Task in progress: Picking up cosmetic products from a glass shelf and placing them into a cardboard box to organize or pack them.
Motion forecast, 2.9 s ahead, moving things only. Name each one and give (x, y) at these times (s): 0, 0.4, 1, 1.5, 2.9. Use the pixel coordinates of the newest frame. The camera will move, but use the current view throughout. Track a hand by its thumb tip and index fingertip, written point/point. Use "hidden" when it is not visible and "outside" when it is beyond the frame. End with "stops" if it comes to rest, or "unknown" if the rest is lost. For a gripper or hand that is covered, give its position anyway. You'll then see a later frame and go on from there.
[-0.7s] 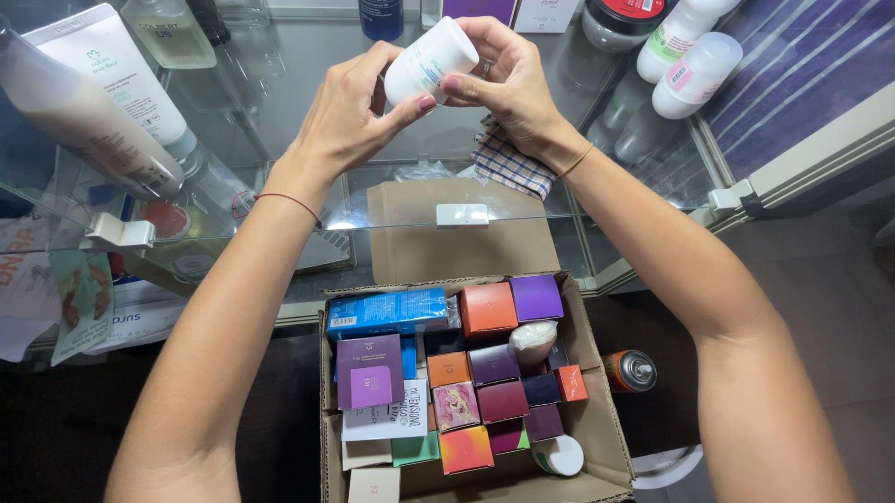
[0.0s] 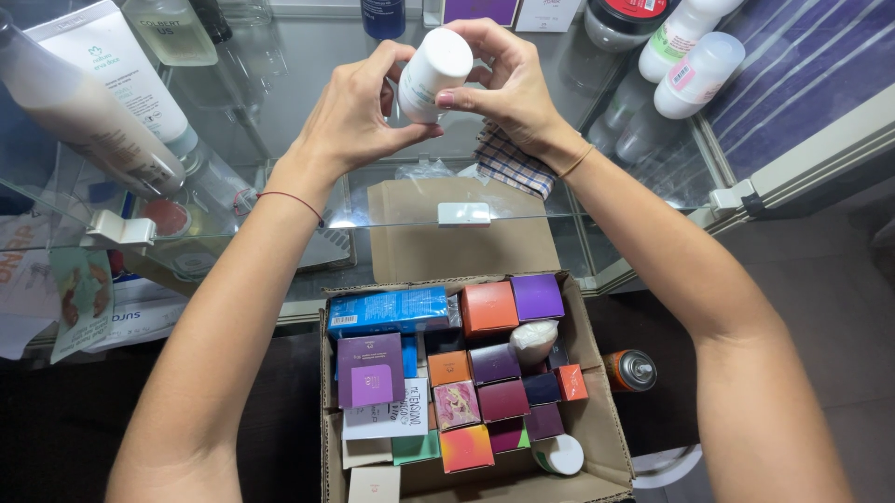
white roll-on deodorant bottle with teal lettering: (434, 75) (431, 78) (555, 143) (607, 449) (582, 466)
left hand: (445, 136)/(418, 71) (440, 134)/(415, 75) (418, 91)/(389, 87) (407, 78)/(380, 97) (433, 107)/(402, 103)
right hand: (437, 99)/(442, 39) (434, 108)/(434, 43) (553, 178)/(579, 90) (609, 491)/(596, 433) (655, 67)/(705, 35)

